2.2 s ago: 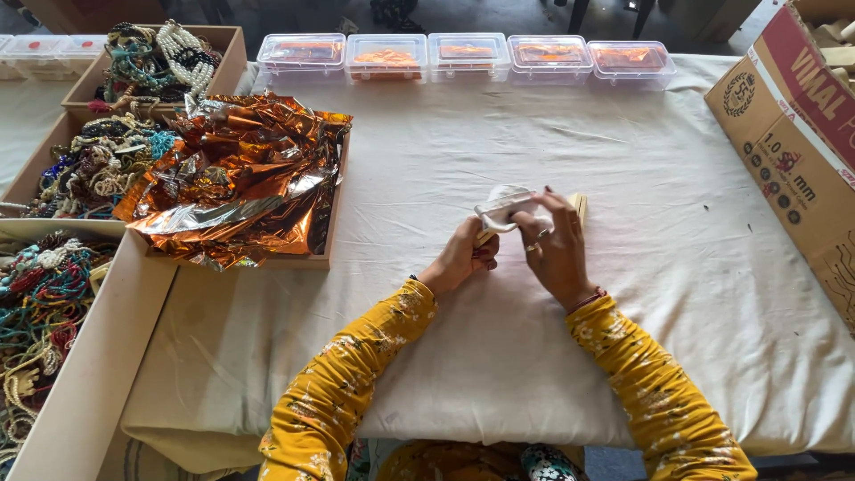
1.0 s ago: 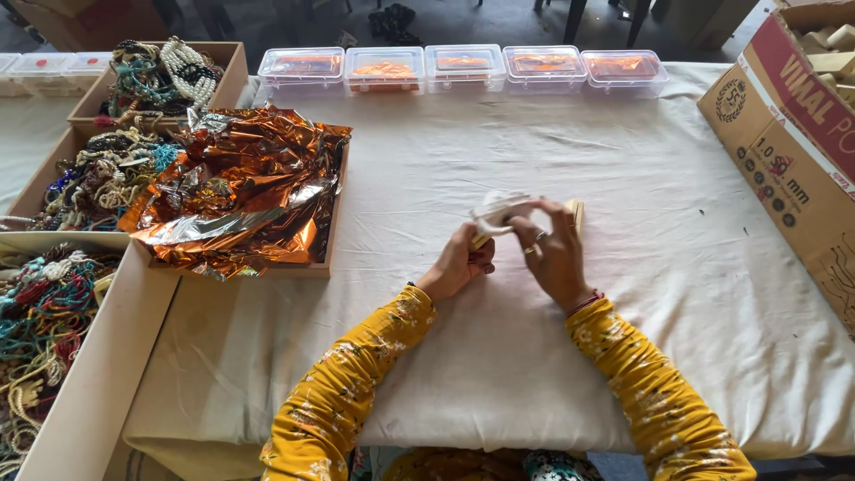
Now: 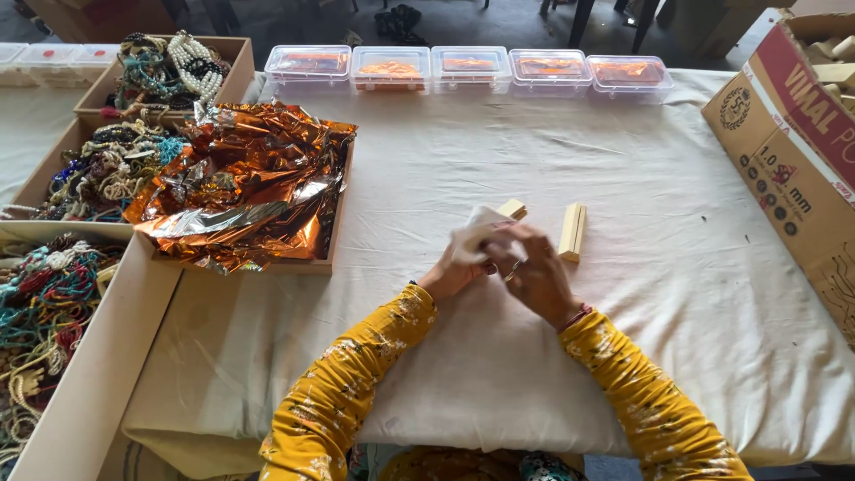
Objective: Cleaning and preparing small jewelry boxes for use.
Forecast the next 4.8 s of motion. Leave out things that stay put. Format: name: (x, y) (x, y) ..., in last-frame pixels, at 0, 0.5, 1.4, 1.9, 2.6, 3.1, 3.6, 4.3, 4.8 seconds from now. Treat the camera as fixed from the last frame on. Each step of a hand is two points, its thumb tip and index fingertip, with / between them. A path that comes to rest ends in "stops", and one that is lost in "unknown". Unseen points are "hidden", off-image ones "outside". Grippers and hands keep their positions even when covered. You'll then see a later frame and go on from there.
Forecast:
white wiping cloth: (478, 232) (551, 216) (514, 267) (516, 260) (516, 262) (515, 260) (535, 257) (542, 213) (516, 217)
slotted wooden block: (501, 218) (495, 226) (497, 222) (506, 217) (503, 220) (502, 217) (520, 237) (499, 231) (495, 239)
left hand: (482, 233)/(489, 245) (471, 215)/(483, 242) (472, 222)/(476, 216) (490, 260)/(494, 237) (494, 263)/(501, 242) (491, 262)/(500, 238) (514, 260)/(513, 222) (492, 230)/(501, 219) (484, 223)/(507, 219)
right hand: (496, 250)/(494, 239) (574, 205)/(564, 207) (513, 238)/(515, 218) (524, 227)/(524, 212) (522, 231)/(522, 214) (523, 229)/(522, 213) (545, 220)/(541, 207) (553, 219)/(556, 206) (528, 237)/(513, 219)

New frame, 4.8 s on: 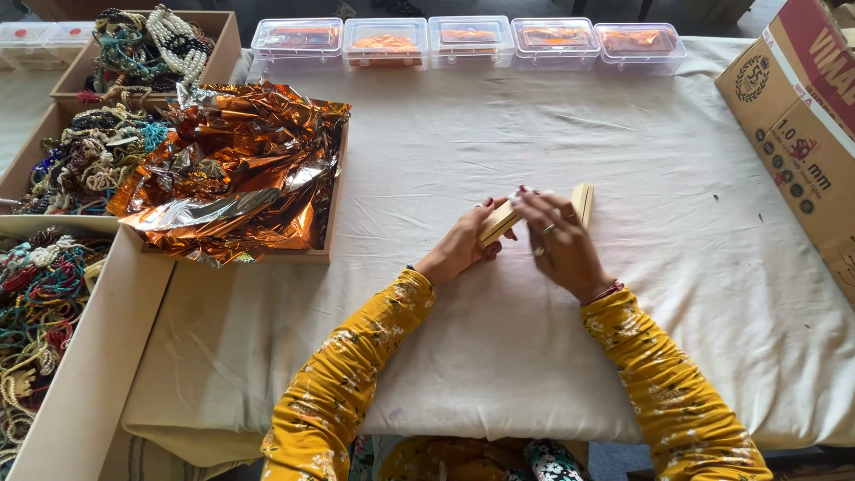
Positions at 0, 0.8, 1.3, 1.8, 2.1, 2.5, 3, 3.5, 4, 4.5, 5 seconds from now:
white wiping cloth: (524, 199) (515, 191) (519, 195) (515, 195) (493, 208) (634, 191) (655, 209) stops
slotted wooden block: (500, 222) (484, 226) (497, 230) (493, 231) (509, 217) (504, 218) (501, 217) (491, 214) (511, 223) (506, 219) (463, 180)
slotted wooden block: (583, 206) (583, 206) (583, 206) (583, 206) (583, 206) (583, 206) (588, 219) (515, 224) (531, 222) (524, 217) (477, 183)
left hand: (488, 205)/(513, 201) (472, 198)/(504, 211) (506, 231)/(515, 223) (484, 211)/(509, 206) (479, 201)/(501, 224) (511, 228)/(507, 218) (502, 220)/(501, 206) (489, 212)/(509, 211) (507, 240)/(512, 215) (504, 238)/(509, 212) (473, 203)/(466, 188)
right hand: (534, 220)/(520, 201) (504, 234)/(501, 194) (532, 231)/(510, 204) (520, 222)/(518, 203) (498, 251)/(482, 231) (637, 188)/(631, 174) (557, 223)/(592, 201) (504, 234)/(517, 200) (510, 239)/(521, 203) (513, 245)/(528, 195) (497, 255)/(509, 200)

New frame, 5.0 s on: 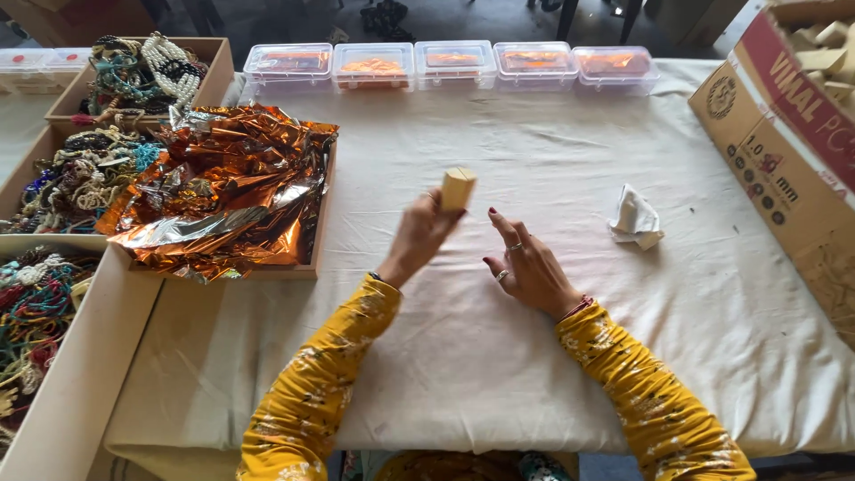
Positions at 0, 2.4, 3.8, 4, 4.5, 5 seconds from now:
white wiping cloth: (636, 218) (636, 218) (590, 205) (492, 220) (501, 215) (517, 222)
slotted wooden block: (452, 190) (399, 206) stops
slotted wooden block: (464, 191) (417, 208) stops
empty clear plastic box: hidden hidden (520, 227) (519, 221) (507, 227) (502, 226)
left hand: (463, 212)/(456, 198) (491, 241)/(464, 185) (500, 279)/(479, 200) (497, 273)/(474, 199) (495, 274)/(464, 193) (496, 275)/(466, 193)
right hand: (486, 262)/(496, 208) (796, 274)/(786, 208) (587, 211)/(582, 199) (507, 248)/(506, 235) (516, 235)/(497, 215) (534, 239)/(518, 221)

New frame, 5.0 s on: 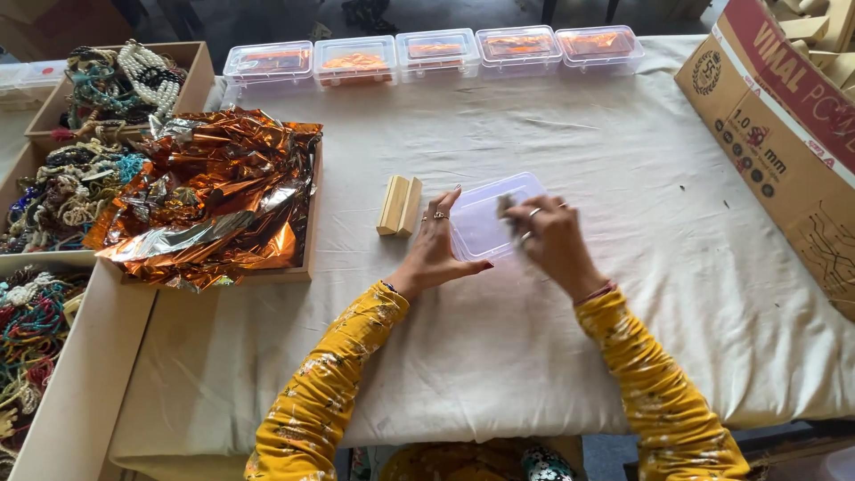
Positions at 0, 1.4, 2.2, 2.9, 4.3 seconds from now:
white wiping cloth: (509, 214) (496, 230) (497, 239) (498, 219) (515, 198)
right hand: (527, 231)/(510, 213) (502, 234)/(484, 224) (500, 240)/(486, 234) (502, 229)/(488, 222) (516, 208)/(503, 199)

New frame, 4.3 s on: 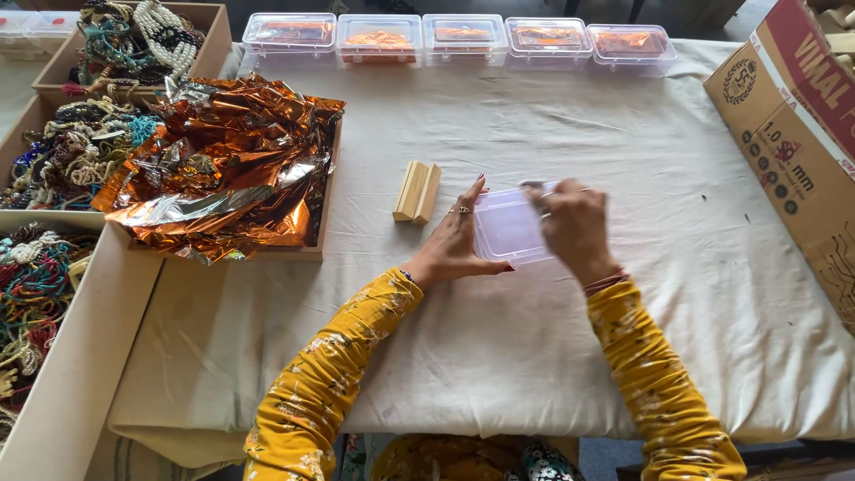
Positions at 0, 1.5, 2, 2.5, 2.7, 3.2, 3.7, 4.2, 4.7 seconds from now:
white wiping cloth: (536, 195) (580, 221) (548, 190) (541, 185) (535, 204) (521, 251) (487, 252) (504, 243) (545, 240)
empty clear plastic box: (521, 226) (529, 226) (526, 225) (525, 228) (527, 228) (533, 226) (535, 222) (540, 221) (524, 221)
right hand: (537, 206)/(524, 196) (584, 227)/(569, 221) (557, 216)/(532, 191) (545, 209)/(526, 184) (523, 236)/(513, 204) (544, 264)/(519, 252) (512, 266)/(489, 258) (497, 275)/(498, 266) (542, 255)/(546, 238)

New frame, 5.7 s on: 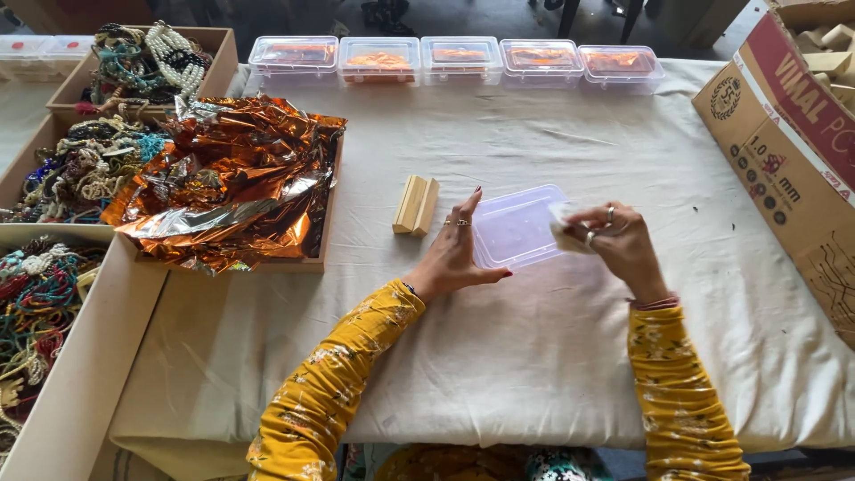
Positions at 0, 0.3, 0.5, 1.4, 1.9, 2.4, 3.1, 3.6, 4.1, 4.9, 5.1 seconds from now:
white wiping cloth: (565, 227) (534, 217) (541, 203) (522, 207) (488, 207) (500, 204) (527, 205) (505, 200) (523, 223) (618, 192) (616, 191)
left hand: (508, 275)/(477, 188) (507, 276)/(475, 188) (507, 276)/(479, 191) (506, 277)/(475, 189) (505, 278)/(468, 188) (509, 281)/(468, 186) (508, 276)/(463, 182) (509, 277)/(464, 181) (512, 281)/(472, 184) (500, 248)/(489, 206) (488, 233)/(487, 210)
right hand: (575, 235)/(567, 218) (528, 246)/(512, 234) (555, 211)/(543, 186) (525, 214)/(513, 191) (496, 209)/(492, 193) (486, 227)/(472, 209) (526, 235)/(515, 218) (487, 233)/(475, 209) (524, 254)/(512, 238) (646, 170)/(650, 169) (645, 172)/(651, 172)

